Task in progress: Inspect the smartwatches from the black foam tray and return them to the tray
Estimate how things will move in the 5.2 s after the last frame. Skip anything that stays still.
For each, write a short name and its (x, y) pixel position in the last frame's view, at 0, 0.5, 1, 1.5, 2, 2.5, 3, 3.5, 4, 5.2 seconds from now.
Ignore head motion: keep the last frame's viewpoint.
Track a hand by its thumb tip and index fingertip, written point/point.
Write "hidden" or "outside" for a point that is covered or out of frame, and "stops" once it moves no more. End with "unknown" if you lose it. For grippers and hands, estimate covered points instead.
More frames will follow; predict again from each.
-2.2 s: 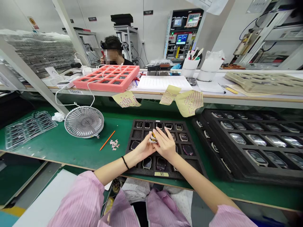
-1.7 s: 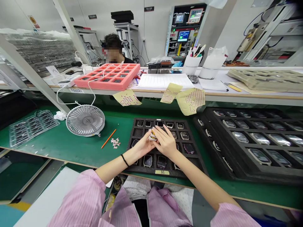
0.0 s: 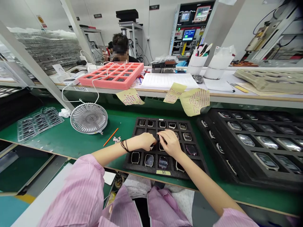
stack of silver smartwatches: (151, 145) (152, 134) (155, 136) (156, 135) (159, 135) (149, 136) (151, 143) (149, 141) (146, 140) (148, 137)
left hand: (150, 147)/(154, 148) (153, 131)/(155, 129) (157, 132)/(158, 130) (155, 129)/(158, 130) (160, 128)/(162, 129) (154, 143)/(156, 137) (149, 148)/(155, 140) (148, 146)/(152, 138) (120, 145)/(121, 144) (136, 134)/(138, 136)
right hand: (161, 137)/(156, 135) (158, 138)/(154, 130) (162, 137)/(157, 130) (160, 137)/(158, 127) (161, 138)/(162, 129) (162, 135)/(170, 121) (161, 135)/(160, 126) (141, 140)/(142, 135) (147, 133)/(142, 132) (149, 133)/(144, 126)

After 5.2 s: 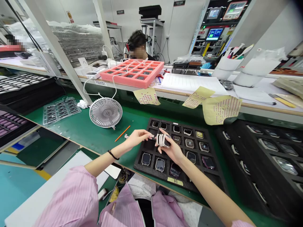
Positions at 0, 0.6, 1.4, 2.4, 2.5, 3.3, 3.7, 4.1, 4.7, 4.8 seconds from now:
stack of silver smartwatches: (162, 140) (164, 142) (164, 141) (170, 143) (170, 143) (165, 147) (168, 146) stops
left hand: (150, 135)/(151, 137) (158, 139)/(155, 140) (134, 136)/(131, 134) (163, 139)/(164, 138) (164, 140)/(165, 137) (144, 145)/(148, 144) (128, 144)/(129, 144) (142, 141)/(143, 142) (164, 143)/(164, 141) (164, 144)/(165, 142)
right hand: (165, 136)/(159, 128) (164, 138)/(162, 126) (166, 136)/(164, 126) (169, 144)/(179, 129) (169, 144)/(179, 129) (165, 145)/(177, 132) (169, 145)/(179, 131) (169, 144)/(176, 131) (168, 146)/(179, 133) (167, 147)/(179, 133)

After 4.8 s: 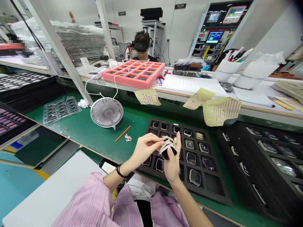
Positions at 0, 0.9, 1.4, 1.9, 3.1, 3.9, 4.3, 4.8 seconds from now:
stack of silver smartwatches: (168, 148) (168, 148) (168, 148) (168, 148) hidden (176, 139) (176, 140) (188, 133)
left hand: (166, 144)/(166, 141) (161, 155)/(168, 146) (131, 137)/(130, 136) (134, 135)/(134, 136) (174, 158)/(176, 142) (178, 145)/(180, 134) (180, 147)/(182, 136) (175, 133)/(171, 128)

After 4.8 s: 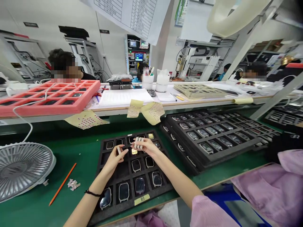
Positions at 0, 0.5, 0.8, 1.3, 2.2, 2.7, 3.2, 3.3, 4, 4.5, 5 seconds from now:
stack of silver smartwatches: (139, 144) (135, 147) (135, 147) (135, 147) (136, 147) (136, 149) (125, 154) (125, 155) (123, 153) (121, 153) hidden
silver smartwatch with black screen: (119, 151) (120, 153) (120, 153) (120, 153) (120, 152) (115, 150) (111, 153) (112, 154) (110, 157) stops
left hand: (128, 150)/(125, 146) (123, 150)/(124, 146) (123, 150)/(124, 146) (124, 150)/(124, 145) (124, 150)/(124, 145) (118, 150)/(119, 145) (113, 157)/(116, 148) (115, 159)/(116, 145) (108, 181)/(110, 164) (126, 179)/(123, 163) (111, 171)/(110, 172)
right hand: (134, 143)/(135, 141) (131, 148)/(131, 144) (131, 148)/(131, 144) (132, 148)/(131, 144) (132, 148)/(132, 144) (131, 150)/(131, 146) (120, 157)/(121, 152) (120, 158)/(120, 152) (119, 148)/(115, 151) (120, 153)/(114, 151) (112, 170)/(106, 162)

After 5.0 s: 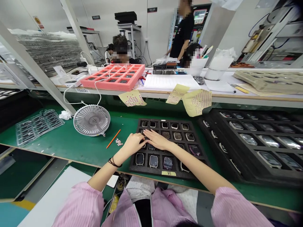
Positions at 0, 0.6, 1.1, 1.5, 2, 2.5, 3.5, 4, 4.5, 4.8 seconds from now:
stack of purple and silver smartwatches: hidden hidden (168, 146) (181, 148) (192, 144) (196, 144) (198, 146) (200, 144) (198, 146) (188, 161)
left hand: (145, 141)/(144, 142) (159, 143)/(160, 143) (167, 150)/(170, 142) (178, 151)/(185, 144) (191, 149)/(193, 144) (198, 147)/(198, 142) (195, 141)/(200, 143) (205, 151)/(202, 147) (199, 152)/(199, 146) (189, 164)/(191, 159)
right hand: (146, 141)/(141, 134) (152, 164)/(147, 150) (165, 177)/(157, 168) (165, 177)/(158, 169) (166, 173)/(158, 169) (192, 161)/(190, 154) (198, 149)/(206, 140) (215, 156)/(233, 150) (218, 162)/(221, 156) (217, 162)/(218, 155)

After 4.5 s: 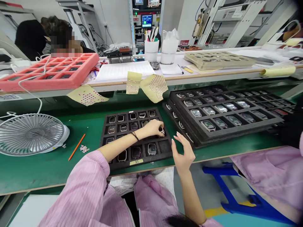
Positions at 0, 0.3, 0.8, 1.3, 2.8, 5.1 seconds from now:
stack of purple and silver smartwatches: (161, 131) (153, 148) (156, 152) hidden (120, 147) (124, 141)
left hand: (162, 136)/(163, 130) (154, 150)/(156, 145) (154, 152)/(163, 146) (126, 152)/(133, 140) (113, 143)/(115, 140) unknown
right hand: (174, 141)/(175, 136) (173, 142)/(173, 135) (169, 144)/(167, 139) (127, 150)/(128, 139) (117, 148)/(122, 133) (124, 146)/(123, 128)

